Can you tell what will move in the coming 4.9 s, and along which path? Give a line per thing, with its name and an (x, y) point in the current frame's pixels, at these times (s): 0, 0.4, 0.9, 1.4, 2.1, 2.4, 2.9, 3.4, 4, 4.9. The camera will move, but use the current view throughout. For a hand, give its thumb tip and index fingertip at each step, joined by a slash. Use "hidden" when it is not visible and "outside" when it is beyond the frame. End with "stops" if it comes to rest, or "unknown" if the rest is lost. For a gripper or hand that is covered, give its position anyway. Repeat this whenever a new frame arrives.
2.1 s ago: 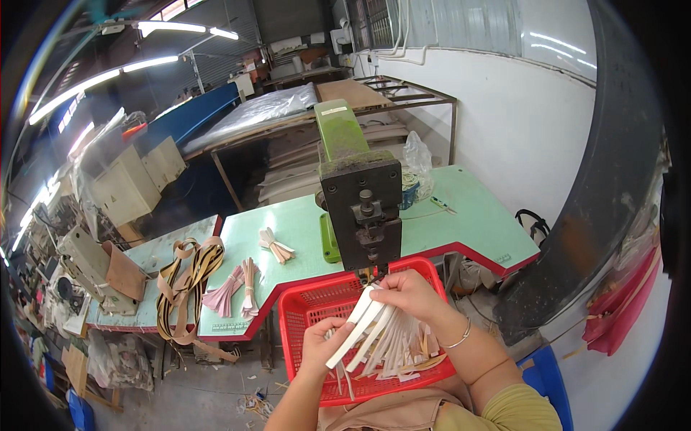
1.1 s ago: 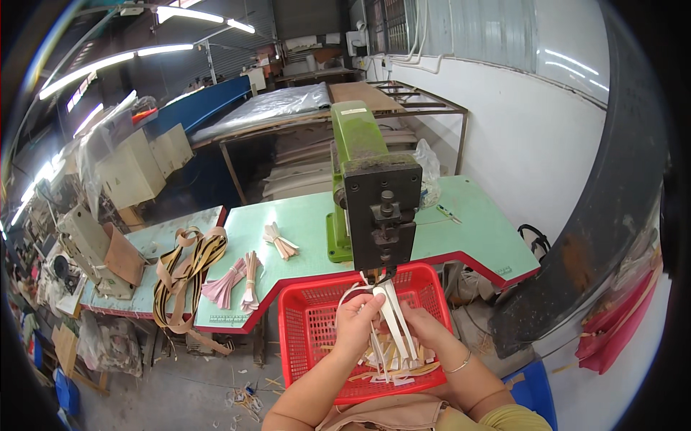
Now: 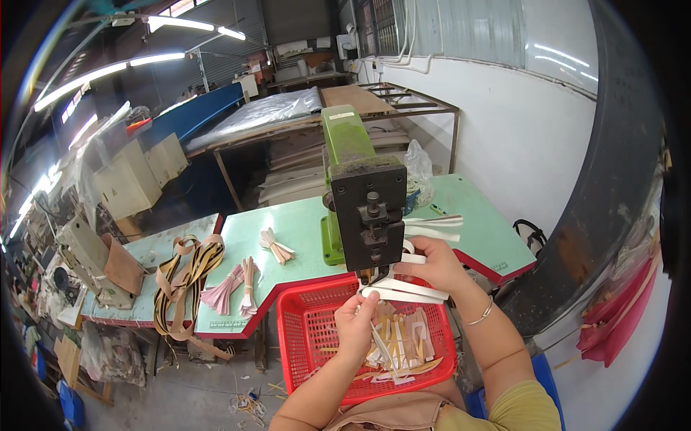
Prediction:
comb-shaped sheet of white strips: (411, 256) (405, 248) (378, 275) (409, 281) (390, 340) (368, 320) (368, 324) (354, 327) (361, 330) (398, 323)
bunch of cut white strips: (379, 342) (377, 340) (371, 338) (383, 343) (329, 353) (320, 337) (320, 334) (306, 335) (318, 349) (363, 348)
left hand: (375, 294)/(376, 305) (369, 294)/(371, 303) (355, 295)/(358, 304) (386, 311)/(381, 302) (367, 312)/(363, 309) (357, 293)/(352, 293) (350, 291)/(348, 293) (334, 295)/(331, 297) (336, 306)/(334, 310) (371, 302)/(373, 304)
right hand: (399, 271)/(397, 257) (388, 264)/(377, 241) (377, 268)/(366, 250) (407, 287)/(414, 271) (394, 298)/(389, 296) (393, 289)/(384, 290) (390, 293)/(384, 295) (373, 296)/(368, 297) (373, 295)/(372, 300) (378, 291)/(374, 276)

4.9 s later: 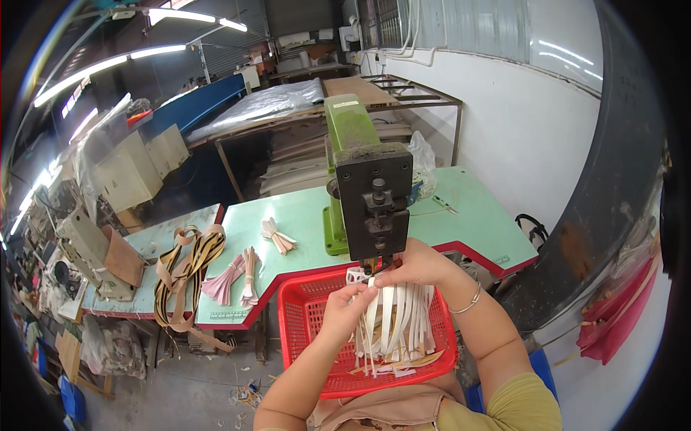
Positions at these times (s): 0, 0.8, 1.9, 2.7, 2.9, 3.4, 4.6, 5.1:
comb-shaped sheet of white strips: (399, 315) (399, 286) (412, 252) (406, 237) (415, 238) (418, 285) (368, 316) (357, 316)
bunch of cut white strips: (364, 339) (385, 338) (389, 336) (379, 331) (374, 326) (392, 341) (327, 338) (317, 336)
left hand: (372, 293)/(374, 296) (372, 289)/(377, 293) (373, 287)/(376, 297) (356, 286)/(357, 296) (346, 290)/(347, 296) (397, 300)/(397, 297) (353, 285)/(349, 286) (342, 283)/(339, 285)
right hand: (379, 281)/(375, 267) (403, 290)/(394, 284) (398, 261)/(394, 247) (382, 264)/(371, 253) (385, 259)/(382, 244) (402, 306)/(403, 291) (394, 282)/(388, 287) (383, 286)/(379, 290)

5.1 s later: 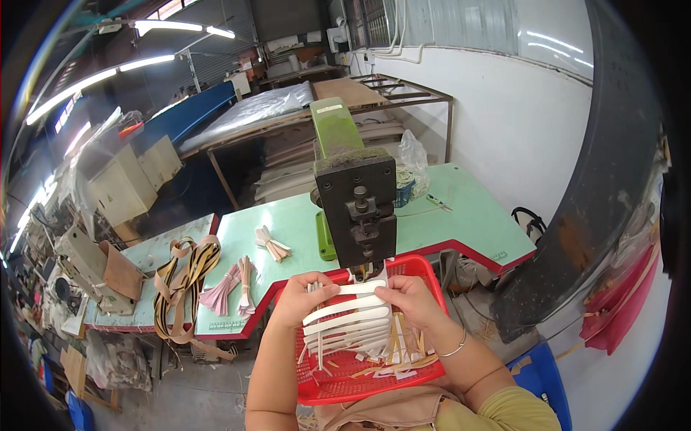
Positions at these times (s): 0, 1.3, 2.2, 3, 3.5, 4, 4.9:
comb-shaped sheet of white strips: (354, 321) (372, 326) (399, 318) (387, 308) (397, 288) (408, 269) (403, 255)
bunch of cut white strips: (314, 343) (337, 371) (361, 360) (384, 345) (387, 343) (387, 340) (385, 336)
left hand: (337, 289)/(334, 291) (340, 327)/(339, 329) (371, 318)/(371, 319) (372, 294)/(377, 297) (371, 294)/(376, 296) (372, 292)/(378, 300) (363, 291)/(366, 300)
right hand: (379, 290)/(375, 294) (369, 294)/(371, 296) (381, 290)/(373, 270) (396, 302)/(379, 309) (407, 294)/(395, 290) (409, 276)/(404, 277) (379, 257)/(372, 248)

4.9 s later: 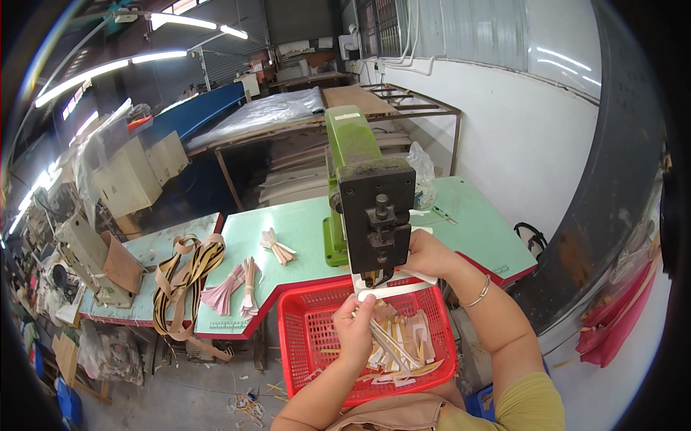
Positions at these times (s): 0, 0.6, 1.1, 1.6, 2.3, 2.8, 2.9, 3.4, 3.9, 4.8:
comb-shaped sheet of white strips: (410, 264) (420, 242) (422, 288) (427, 265) (431, 243) (417, 269) (428, 258) (434, 244) (436, 247) (422, 295)
bunch of cut white strips: (389, 343) (372, 335) (384, 346) (392, 340) (379, 334) (368, 345) (372, 343) (382, 336) (381, 339) (366, 355)
left hand: (370, 298)/(372, 307) (348, 306)/(347, 306) (362, 312)/(356, 306) (369, 311)/(362, 307) (357, 297)/(349, 296) (355, 311)/(348, 308) (362, 308)/(355, 304) (364, 298)/(357, 295) (366, 302)/(359, 298) (355, 324)/(350, 319)
right hand: (388, 265)/(381, 256) (392, 258)/(389, 253) (424, 296)/(419, 286) (408, 279)/(420, 259) (398, 260)/(408, 239) (433, 265)/(418, 255) (437, 262)/(424, 248) (405, 266)/(419, 239) (404, 268)/(418, 240) (409, 310)/(407, 299)

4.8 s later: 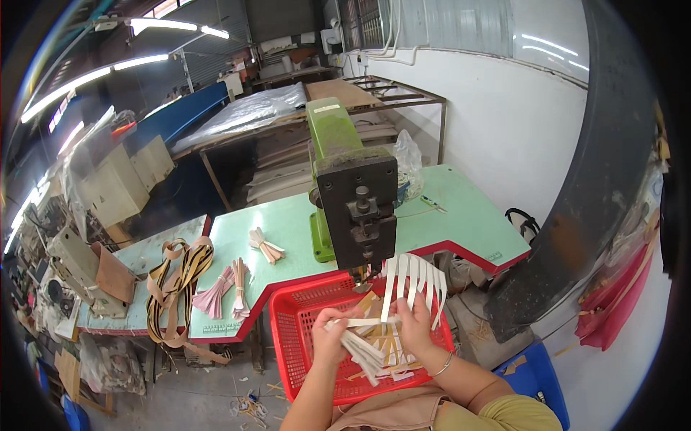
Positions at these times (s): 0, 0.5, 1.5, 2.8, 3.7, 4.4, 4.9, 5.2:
comb-shaped sheet of white strips: (413, 286) (396, 316) (363, 317) (350, 327) (385, 325) (388, 312) (394, 282) (404, 265)
bunch of cut white strips: (361, 350) (358, 351) (312, 338) (299, 349) (333, 372) (369, 340) (385, 339) (383, 338)
left hand: (348, 319)/(342, 314) (376, 314)/(373, 308) (344, 294)/(344, 295) (318, 307)/(319, 309) (353, 335)/(355, 335) (367, 296)/(369, 301) stops
right hand: (401, 301)/(399, 291) (387, 364)/(387, 357) (388, 287)/(379, 288) (363, 297)/(356, 302) (370, 293)/(375, 294) (403, 278)/(409, 287) (396, 288)/(385, 288) (392, 281)/(391, 282)

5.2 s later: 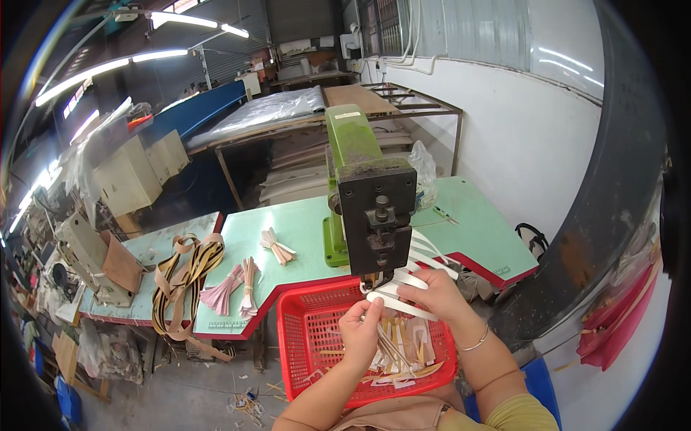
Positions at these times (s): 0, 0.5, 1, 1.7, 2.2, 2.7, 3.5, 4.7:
comb-shaped sheet of white strips: (416, 275) (412, 251) (403, 255) (417, 304) (395, 343) (363, 332) (373, 326) (355, 331)
bunch of cut white strips: (390, 345) (388, 341) (376, 339) (388, 358) (337, 370) (318, 350) (331, 353) (310, 338)
left hand: (377, 300)/(383, 307) (375, 299)/(376, 306) (354, 300)/(354, 304) (396, 318)/(395, 314) (381, 333)/(380, 323) (356, 306)/(352, 306) (368, 315)/(363, 312) (337, 300)/(336, 301)
right hand: (402, 289)/(402, 290) (393, 280)/(385, 269) (380, 283)/(370, 273) (398, 329)/(393, 323) (399, 324)/(395, 311) (392, 277)/(389, 271) (396, 309)/(390, 309) (378, 301)/(369, 305)

